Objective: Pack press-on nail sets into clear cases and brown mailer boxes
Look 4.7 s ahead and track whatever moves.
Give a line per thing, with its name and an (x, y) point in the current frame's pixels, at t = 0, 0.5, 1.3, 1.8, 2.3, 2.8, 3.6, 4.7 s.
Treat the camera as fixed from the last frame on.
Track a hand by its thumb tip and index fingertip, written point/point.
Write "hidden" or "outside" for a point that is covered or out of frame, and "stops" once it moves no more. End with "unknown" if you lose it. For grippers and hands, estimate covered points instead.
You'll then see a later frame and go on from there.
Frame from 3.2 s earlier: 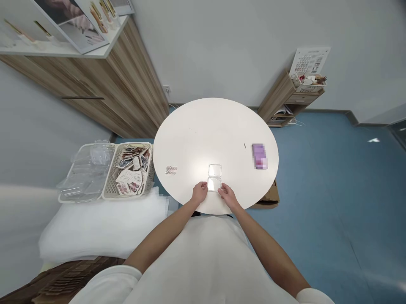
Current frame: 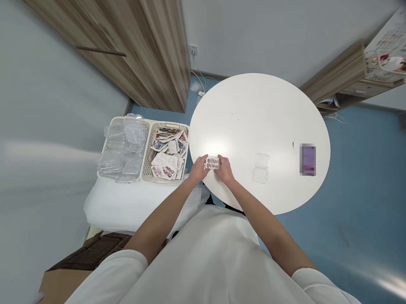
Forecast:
clear plastic hinged case: (261, 168) (261, 168) (261, 168) (259, 169) (265, 181) (268, 190) (262, 192) (259, 183)
card of pink press-on nails: (212, 163) (249, 177) (260, 176) (260, 177) (263, 189) (265, 199) (262, 192) (259, 183)
left hand: (208, 169)/(208, 156) (243, 183)/(246, 169) (252, 182)/(255, 169) (253, 182)/(253, 175) (256, 189)/(253, 181) (258, 200)/(254, 190) (254, 194)/(252, 185) (255, 188)/(252, 187)
right hand: (217, 170)/(218, 156) (253, 184)/(254, 170) (262, 182)/(262, 169) (261, 184)/(265, 172) (278, 191)/(276, 180) (280, 190)/(273, 180) (275, 199)/(272, 189) (270, 189)/(267, 180)

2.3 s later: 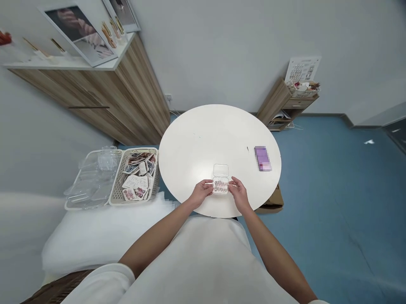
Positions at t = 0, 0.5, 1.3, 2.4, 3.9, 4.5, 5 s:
clear plastic hinged case: (221, 180) (220, 185) (217, 189) (217, 183) (172, 171) stops
card of pink press-on nails: (220, 187) (219, 194) (217, 189) (217, 183) (172, 171) stops
left hand: (214, 188)/(213, 183) (211, 195)/(212, 189) (210, 192)/(211, 186) (213, 188)/(214, 189) (171, 178)/(164, 174) (173, 214)/(169, 210) (146, 236)/(143, 232)
right hand: (231, 185)/(232, 177) (228, 182)/(226, 176) (227, 191)/(227, 185) (226, 185)/(225, 180) (178, 179)/(182, 171) (189, 208)/(187, 195) (161, 225)/(157, 216)

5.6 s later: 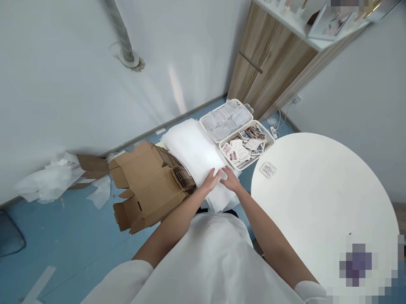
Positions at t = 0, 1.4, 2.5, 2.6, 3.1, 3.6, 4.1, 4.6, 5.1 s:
white foam wrapping sheet: (200, 160) (198, 161) (229, 175) (245, 179) (291, 211) (303, 213) (304, 213) (303, 214) (304, 217)
left hand: (219, 172)/(214, 170) (208, 169)/(209, 172) (243, 189)/(233, 178) (250, 192)/(238, 180) (284, 225)/(276, 203) (281, 222)/(285, 213) (279, 220)/(281, 207) (281, 219)/(284, 211) (273, 201)/(275, 189)
right hand: (221, 181)/(222, 169) (219, 167)/(217, 162) (271, 194)/(261, 182) (285, 201)/(279, 188) (315, 251)/(320, 239) (310, 243)/(307, 232) (325, 230)/(332, 226) (303, 240)/(304, 233) (291, 217)/(299, 209)

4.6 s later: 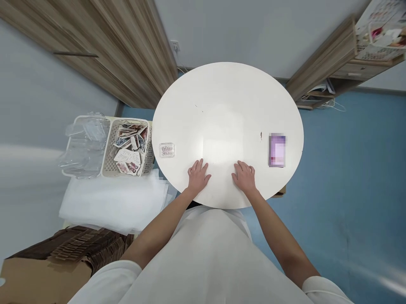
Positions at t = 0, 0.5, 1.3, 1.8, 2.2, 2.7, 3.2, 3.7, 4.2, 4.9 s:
clear plastic hinged case: (167, 150) (167, 150) (168, 152) (208, 166) (225, 168) (224, 172) stops
card of pink press-on nails: (167, 150) (167, 150) (170, 153) (209, 166) (225, 167) (224, 169) (224, 169) (224, 169) hidden hidden
left hand: (209, 175)/(209, 165) (190, 170)/(185, 159) (160, 157)/(166, 154) (196, 165)/(203, 164) (215, 168)/(219, 166) (213, 184)/(214, 176) (201, 182)/(208, 173) (209, 180)/(212, 181) (206, 174)/(206, 165) (220, 184)/(223, 171)
right hand: (235, 173)/(234, 165) (211, 168)/(213, 156) (175, 161)/(179, 152) (219, 174)/(218, 165) (233, 175)/(231, 166) (228, 190)/(226, 183) (229, 179)/(228, 181) (234, 191)/(236, 181) (237, 170)/(234, 165) (226, 180)/(224, 172)

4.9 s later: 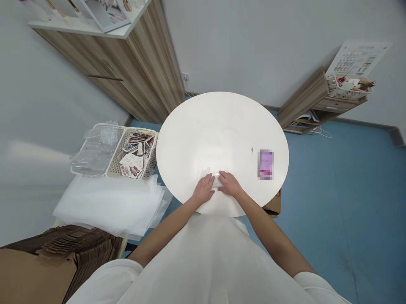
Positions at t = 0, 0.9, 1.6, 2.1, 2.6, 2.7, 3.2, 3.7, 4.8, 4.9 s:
clear plastic hinged case: (216, 180) (211, 190) (214, 186) (212, 190) (212, 194) (213, 192) (211, 187) (211, 186) hidden hidden
white foam wrapping sheet: (216, 165) (213, 170) stops
right hand: (220, 189)/(218, 181) (217, 185)/(218, 188) (230, 189)/(228, 181) (218, 197)/(218, 187) (220, 190)/(220, 189) (220, 186)/(221, 187) (222, 184)/(225, 184) (223, 187)/(226, 176) (224, 177)/(223, 177) (225, 177)/(224, 176)

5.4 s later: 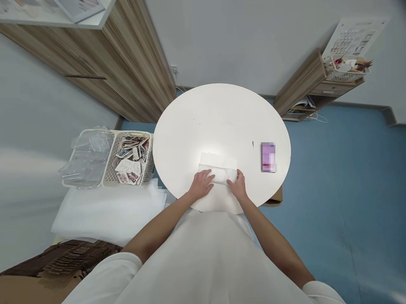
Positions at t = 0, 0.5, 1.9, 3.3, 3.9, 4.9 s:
white foam wrapping sheet: (218, 170) (218, 171) (207, 176) (209, 172) (209, 180) (211, 181)
left hand: (211, 183)/(213, 175) (219, 187)/(219, 177) (206, 191)/(195, 183) (211, 187)/(215, 178) (211, 194)/(212, 180) (205, 185)/(204, 177)
right hand: (229, 180)/(238, 169) (228, 178)/(229, 174) (219, 190)/(219, 176) (216, 185)/(215, 176) (212, 195)/(207, 177) (216, 187)/(215, 178)

